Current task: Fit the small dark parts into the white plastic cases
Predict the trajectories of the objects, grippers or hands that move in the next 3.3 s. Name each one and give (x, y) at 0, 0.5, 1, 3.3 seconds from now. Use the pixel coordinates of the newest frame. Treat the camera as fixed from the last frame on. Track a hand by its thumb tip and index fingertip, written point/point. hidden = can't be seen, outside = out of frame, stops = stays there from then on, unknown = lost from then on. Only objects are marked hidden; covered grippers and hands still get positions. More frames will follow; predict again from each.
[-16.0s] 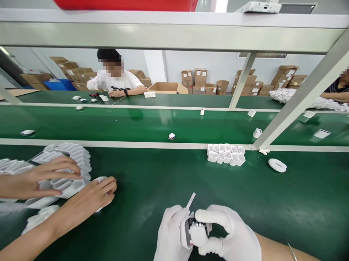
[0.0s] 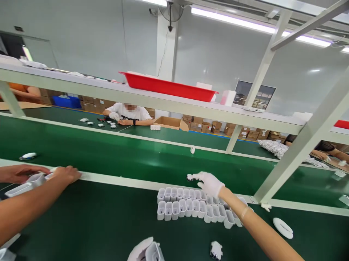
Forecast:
white plastic case: hidden hidden outside (188, 217)
small dark part with white cap: (191, 177) (190, 201) (190, 240) (193, 211)

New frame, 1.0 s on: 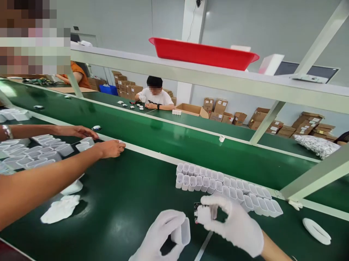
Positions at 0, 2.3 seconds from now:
white plastic case: (182, 231) (207, 190)
small dark part with white cap: (204, 214) (209, 191)
left hand: (174, 238)/(184, 220) (175, 204)/(177, 189)
right hand: (204, 220)/(200, 199) (203, 185)/(202, 190)

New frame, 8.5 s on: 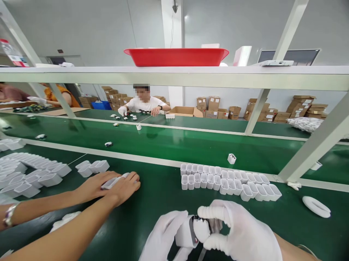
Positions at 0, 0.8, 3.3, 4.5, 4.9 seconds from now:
white plastic case: (185, 233) (201, 246) (242, 158) stops
small dark part with white cap: (204, 228) (201, 241) hidden hidden hidden
left hand: (168, 228)/(175, 207) (161, 158)/(162, 158) (185, 195)/(185, 189) (179, 194)/(182, 191) (183, 204)/(184, 188)
right hand: (207, 243)/(209, 238) outside/(186, 209) (195, 164)/(195, 160) (194, 194)/(197, 197) (202, 196)/(196, 190)

